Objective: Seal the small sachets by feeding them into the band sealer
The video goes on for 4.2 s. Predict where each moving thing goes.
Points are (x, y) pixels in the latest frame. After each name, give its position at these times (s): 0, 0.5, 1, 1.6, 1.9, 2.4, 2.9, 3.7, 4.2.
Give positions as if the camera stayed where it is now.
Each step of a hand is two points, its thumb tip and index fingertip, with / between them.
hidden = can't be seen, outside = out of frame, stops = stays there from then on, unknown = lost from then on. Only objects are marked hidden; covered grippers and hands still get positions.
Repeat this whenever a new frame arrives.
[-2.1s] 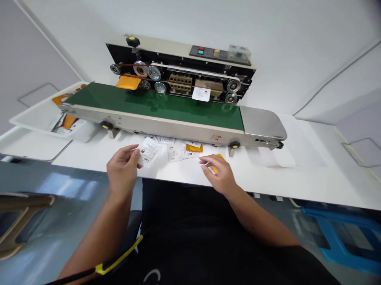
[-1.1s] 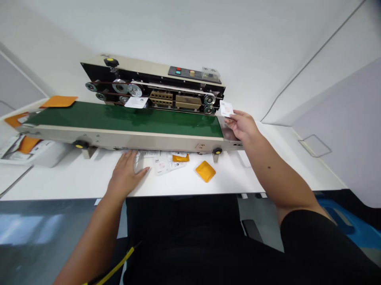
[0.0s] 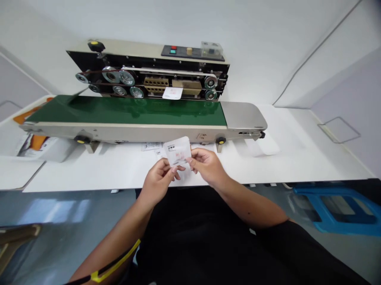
white printed sachet: (177, 151) (216, 93) (194, 93) (194, 93) (194, 93) (194, 93) (194, 93) (194, 93) hidden
white printed sachet: (151, 146) (150, 151) (154, 149) (182, 163) (189, 172) (228, 94) (207, 95) stops
white printed sachet: (163, 157) (163, 157) (163, 157) (163, 157) (163, 157) (165, 160) (161, 159) (182, 165) (220, 100)
left hand: (176, 165)/(175, 166) (154, 155)/(150, 144) (145, 157)/(148, 154) (176, 167)/(174, 168) (176, 175)/(179, 175) (169, 167)/(165, 153) (157, 165)/(158, 162) (170, 173)/(175, 169) (178, 165)/(177, 148)
right hand: (184, 158)/(186, 158) (220, 94)/(222, 96) (206, 152)/(200, 148) (187, 171)/(187, 168) (196, 172)/(190, 168) (235, 97)/(234, 97) (223, 108)/(222, 104) (193, 163)/(190, 145) (228, 101)/(228, 94)

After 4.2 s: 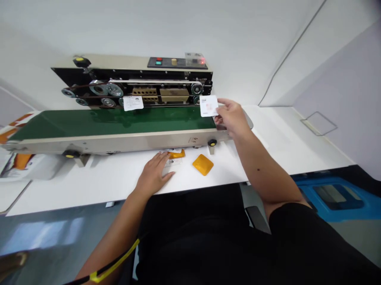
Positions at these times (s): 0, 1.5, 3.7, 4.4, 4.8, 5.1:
white printed sachet: (208, 105) (169, 103) (169, 103) hidden hidden hidden
orange sachet: (176, 154) (174, 171) (183, 157) (215, 109) (202, 99) (190, 101)
white printed sachet: hidden hidden (168, 171) (175, 167) (174, 165) (172, 163)
left hand: (174, 171)/(171, 154) (165, 173)/(168, 174) (100, 159)/(101, 153) (180, 173)/(179, 158) (177, 171)/(177, 158) (166, 165)/(172, 162)
right hand: (215, 106)/(215, 99) (178, 173)/(177, 162) (188, 160)/(189, 156) (226, 116)/(224, 118) (208, 99)/(207, 101) (194, 131)/(192, 125)

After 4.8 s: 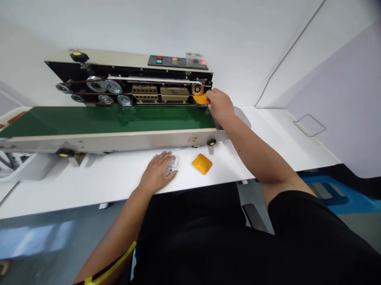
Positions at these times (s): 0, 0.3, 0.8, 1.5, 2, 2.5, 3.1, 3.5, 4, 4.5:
orange sachet: (201, 99) (190, 101) (190, 101) (190, 101) (190, 101) (190, 101) (190, 101) hidden hidden hidden
orange sachet: (202, 164) (202, 164) (202, 164) (202, 164) (202, 164) (203, 175) (184, 169) (212, 131) (202, 99) (96, 111)
white printed sachet: (173, 165) (171, 162) (181, 162) (196, 101) stops
white printed sachet: hidden hidden (159, 173) (176, 180) (187, 160) (210, 102) (184, 102) stops
white printed sachet: hidden hidden hidden hidden hidden (199, 163) (202, 163) (203, 164) (202, 166) (191, 171)
left hand: (176, 171)/(176, 157) (165, 165)/(171, 162) (169, 168)/(167, 160) (163, 186)/(170, 181) (183, 174)/(182, 169) (195, 194)/(203, 182) (184, 169)/(182, 173) (205, 188)/(204, 166) (202, 189)/(205, 175) (182, 168)/(183, 169)
right hand: (207, 99)/(206, 101) (194, 131)/(192, 125) (185, 159)/(184, 148) (211, 94)/(213, 83) (191, 159)/(190, 154) (211, 97)/(213, 91) (195, 170)/(190, 161) (212, 133)/(214, 130) (210, 99)/(208, 103) (196, 139)/(194, 134)

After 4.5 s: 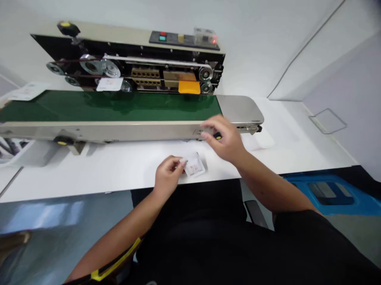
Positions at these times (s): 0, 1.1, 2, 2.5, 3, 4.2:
white printed sachet: (193, 165) (207, 87) (165, 86) stops
white printed sachet: hidden hidden (185, 165) (199, 158) (196, 162) (199, 89)
left hand: (185, 162)/(186, 163) (192, 151)/(186, 137) (187, 187)/(191, 171) (184, 163)/(181, 151) (190, 138)/(184, 131) (188, 150)/(186, 136)
right hand: (202, 132)/(199, 126) (210, 80)/(220, 80) (197, 177)/(194, 163) (201, 162)/(201, 160) (197, 169)/(198, 166) (204, 88)/(206, 86)

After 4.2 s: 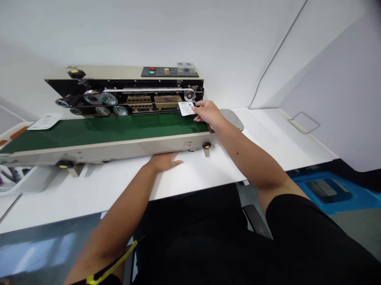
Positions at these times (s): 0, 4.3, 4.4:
left hand: (183, 162)/(180, 149) (177, 153)/(174, 151) (177, 154)/(174, 150)

